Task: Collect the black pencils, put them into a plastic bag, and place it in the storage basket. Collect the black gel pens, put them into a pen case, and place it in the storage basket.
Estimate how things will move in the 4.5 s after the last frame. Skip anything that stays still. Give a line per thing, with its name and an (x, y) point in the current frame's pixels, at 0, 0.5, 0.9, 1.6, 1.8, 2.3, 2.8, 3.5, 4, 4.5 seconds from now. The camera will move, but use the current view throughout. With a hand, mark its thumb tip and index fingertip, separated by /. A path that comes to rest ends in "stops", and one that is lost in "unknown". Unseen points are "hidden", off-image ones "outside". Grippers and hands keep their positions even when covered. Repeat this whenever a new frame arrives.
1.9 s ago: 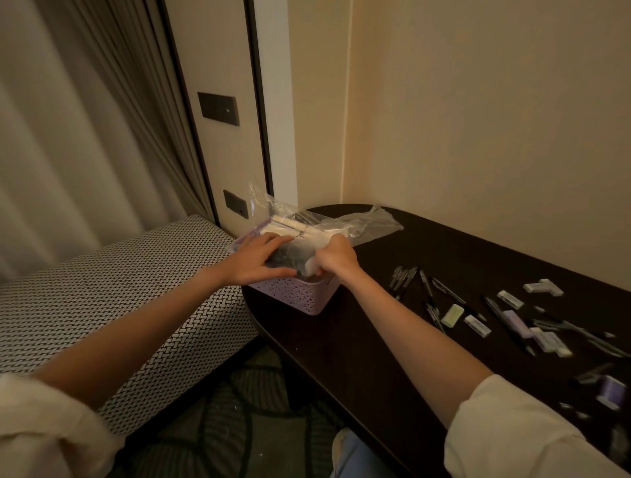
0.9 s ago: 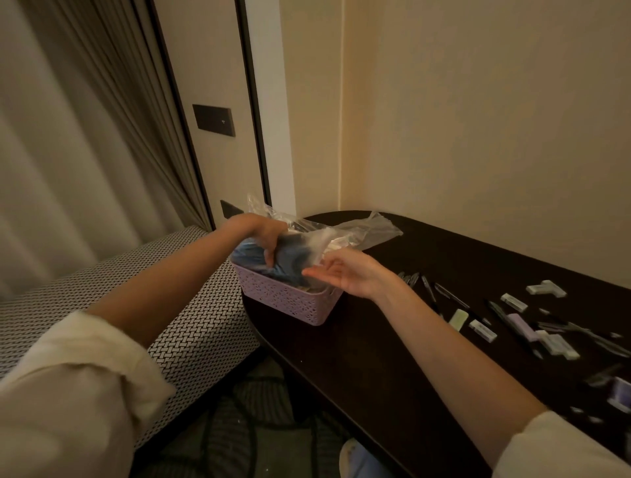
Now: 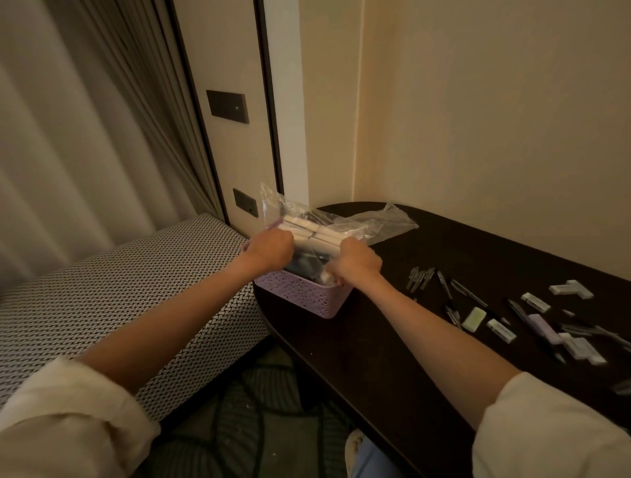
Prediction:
bunch of black gel pens: hidden hidden hidden hidden hidden (555, 418) (555, 418) (561, 419) (555, 414) (573, 395)
left hand: (289, 242)/(284, 249) (314, 256)/(283, 248) (313, 259)/(283, 239) (310, 241)/(294, 249) (318, 236)/(316, 229) (465, 313)/(470, 295) (516, 380)/(526, 364) (550, 431)/(543, 396) (530, 412)/(533, 408) (512, 372)/(517, 363)
right hand: (332, 268)/(338, 260) (325, 262)/(321, 261) (324, 268)/(321, 262) (360, 256)/(356, 255) (410, 263)/(404, 252) (594, 347)/(584, 332) outside outside (574, 433)/(571, 407) (572, 401)/(580, 397)

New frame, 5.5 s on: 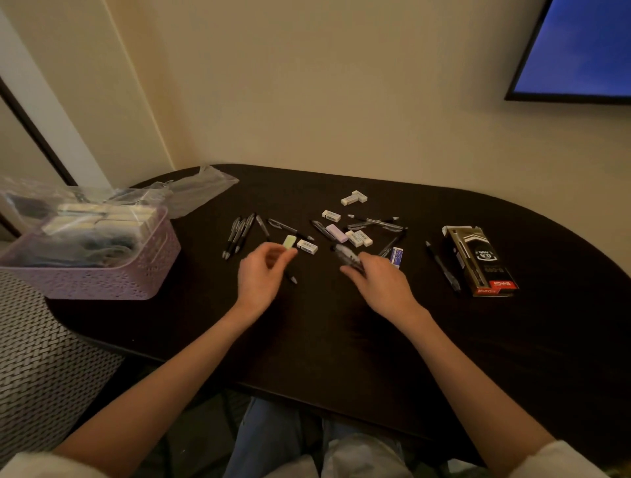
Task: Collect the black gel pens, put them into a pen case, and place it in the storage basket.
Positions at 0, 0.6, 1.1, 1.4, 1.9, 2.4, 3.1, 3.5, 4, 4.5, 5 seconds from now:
bunch of black gel pens: (350, 259) (367, 274) (339, 255) (348, 245) (354, 228) (359, 225) (377, 232) (376, 232) (413, 230) (508, 231) (503, 234)
black gel pen: (287, 273) (278, 268) (309, 256) hidden hidden hidden hidden hidden hidden hidden hidden
black gel pen: (262, 226) (262, 226) (262, 226) (264, 229) hidden hidden (302, 200) (335, 232) hidden hidden hidden
black gel pen: (290, 229) (290, 229) (290, 229) (290, 229) (290, 229) (292, 230) (308, 204) (347, 224) hidden hidden hidden
left hand: (292, 251)/(288, 246) (289, 274)/(281, 283) (301, 261)/(302, 265) (264, 225)/(263, 230) (266, 212)/(238, 195) (287, 213)/(280, 221) (309, 193)/(311, 200) (341, 234)/(353, 239) (359, 231)/(365, 247) (436, 234)/(439, 228) (458, 233)/(452, 234)
right hand: (340, 266)/(349, 267) (351, 257)/(346, 268) (311, 243)/(309, 252) (341, 224)/(333, 235) (347, 209)/(338, 220) (352, 207)/(344, 217) (360, 210)/(353, 223) (351, 212)/(350, 225) (403, 211)/(397, 221) (499, 219)/(489, 225) (492, 221)/(489, 222)

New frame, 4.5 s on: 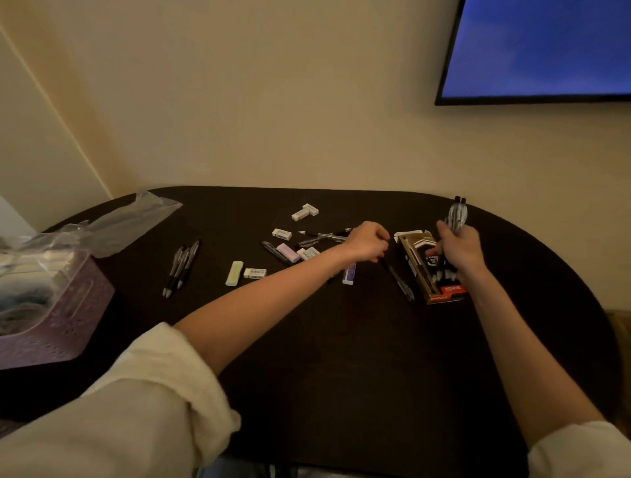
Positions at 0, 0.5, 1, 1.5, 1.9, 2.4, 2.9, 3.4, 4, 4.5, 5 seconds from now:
black and gold pen box: (430, 266) (432, 267) (372, 214) (216, 277) (182, 297) (168, 313) (212, 287) (207, 287) (196, 295) (203, 323) (199, 279)
bunch of black gel pens: (453, 235) (449, 236) (411, 202) (291, 234) (249, 265) (233, 277) (250, 207) (231, 226) (233, 256) (239, 292) (215, 276)
left hand: (385, 244)/(388, 237) (408, 238)/(403, 239) (351, 180)/(350, 183) (225, 240)/(230, 239) (188, 260)/(194, 246) (197, 313)/(174, 266) (246, 302)/(208, 245) (241, 295)/(197, 243) (232, 303)/(192, 250) (236, 334)/(206, 272) (234, 289)/(191, 255)
right hand: (442, 223)/(433, 231) (437, 225)/(435, 226) (395, 191)/(393, 196) (251, 238)/(265, 245) (215, 262)/(223, 271) (194, 272)/(205, 283) (232, 188)/(225, 197) (206, 222)/(213, 237) (202, 257)/(211, 257) (206, 298)/(212, 287) (175, 285)/(203, 246)

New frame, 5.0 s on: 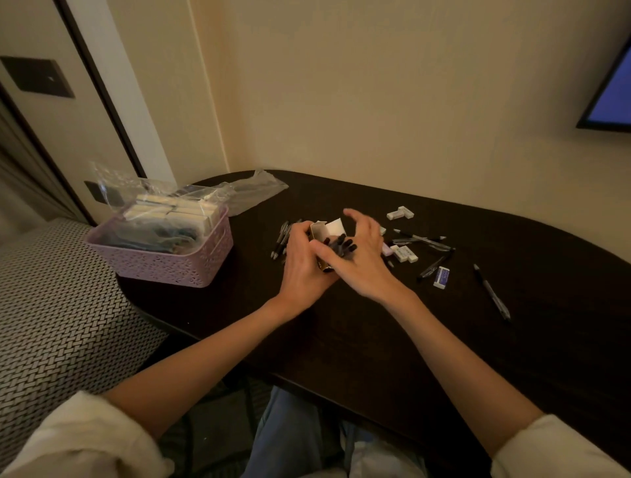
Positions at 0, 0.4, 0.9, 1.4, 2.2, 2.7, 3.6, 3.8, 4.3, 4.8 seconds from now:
black and gold pen box: (325, 245) (316, 245) (313, 254) (308, 255) (304, 259) (344, 261) (322, 269) (315, 264) (299, 252) (310, 266)
bunch of black gel pens: (339, 246) (325, 254) (315, 268) (308, 268) (304, 273) (344, 277) (318, 282) (314, 277) (299, 267) (312, 279)
black gel pen: (492, 292) (492, 292) (492, 292) (492, 292) (492, 292) (486, 284) (422, 239) (426, 242) (390, 190) (307, 238)
black gel pen: (435, 265) (435, 265) (435, 265) (435, 265) (435, 265) (435, 265) hidden hidden (343, 225) (322, 255)
left hand: (346, 262)/(321, 225) (338, 261)/(309, 223) (333, 266)/(310, 228) (328, 266)/(305, 225) (319, 275)/(298, 234) (355, 281)/(341, 236) (344, 291)/(319, 240) (342, 286)/(312, 235) (323, 270)/(291, 228) (337, 279)/(310, 239)
right hand: (311, 244)/(331, 219) (328, 241)/(319, 242) (315, 264)/(306, 261) (309, 249)/(301, 242) (349, 233)/(339, 227) (474, 295)/(502, 284) (417, 265)/(432, 262) (419, 260)/(430, 259) (357, 221)/(362, 228) (306, 251)/(311, 259)

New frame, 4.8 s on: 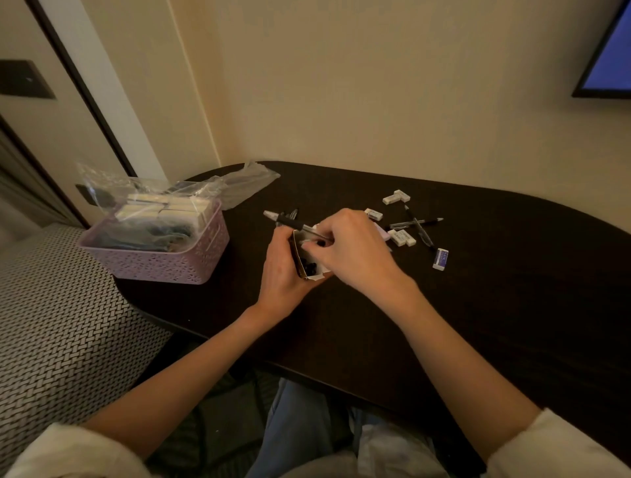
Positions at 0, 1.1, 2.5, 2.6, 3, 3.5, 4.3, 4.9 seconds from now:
black and gold pen box: (307, 255) (306, 253) (304, 252) (301, 248) (259, 242) (232, 242) (242, 252) (276, 259)
bunch of black gel pens: (310, 268) (305, 266) (306, 265) (302, 262) (258, 253) (232, 252) (240, 262) (275, 270)
black gel pen: (301, 227) (344, 226) hidden hidden hidden hidden hidden hidden
pair of black gel pens: (287, 226) (287, 226) (287, 226) (287, 226) (287, 226) (282, 227) (296, 233) (321, 195)
left hand: (334, 267)/(305, 228) (331, 268)/(299, 227) (326, 265)/(302, 228) (324, 260)/(297, 225) (286, 252)/(247, 220) (260, 250)/(218, 221) (270, 264)/(231, 226) (305, 276)/(269, 233)
right hand: (302, 241)/(307, 248) (339, 226)/(333, 224) (311, 258)/(292, 254) (313, 250)/(292, 239) (323, 230)/(312, 222) (279, 223)/(291, 219) (285, 231)/(297, 228) (297, 211)/(295, 205)

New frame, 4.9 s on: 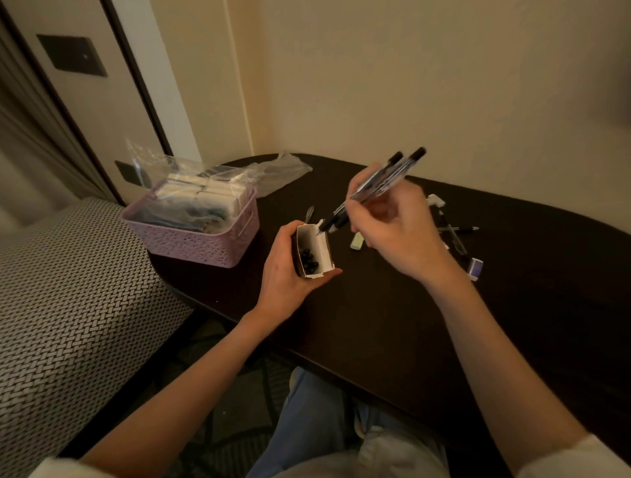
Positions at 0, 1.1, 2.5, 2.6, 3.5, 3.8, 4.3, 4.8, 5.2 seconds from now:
black and gold pen box: (311, 250) (324, 255) (311, 253) (309, 253) (301, 239) (294, 242) (291, 238) (287, 238) (299, 242)
bunch of black gel pens: (309, 261) (324, 267) (311, 263) (310, 264) (299, 250) (293, 253) (290, 249) (286, 249) (298, 252)
pair of black gel pens: (373, 190) (335, 240) hidden hidden hidden hidden hidden hidden hidden
black gel pen: (402, 236) (402, 236) (402, 236) (402, 236) (391, 225) (390, 224) (334, 204) (307, 208) (325, 181)
black gel pen: (309, 216) (309, 216) (309, 216) (309, 216) (309, 216) (309, 216) (309, 216) (302, 211) (319, 184)
left hand: (338, 271)/(306, 224) (350, 276)/(328, 226) (338, 274)/(311, 225) (338, 275)/(310, 225) (328, 260)/(294, 217) (324, 264)/(289, 219) (323, 259)/(289, 213) (318, 267)/(289, 213) (319, 273)/(297, 217)
right hand: (344, 204)/(343, 198) (318, 251)/(314, 237) (310, 239)/(307, 235) (308, 237)/(308, 236) (391, 239)/(393, 225) (395, 230)/(400, 222) (327, 193)/(329, 199) (298, 215)/(303, 211) (316, 178)/(319, 177)

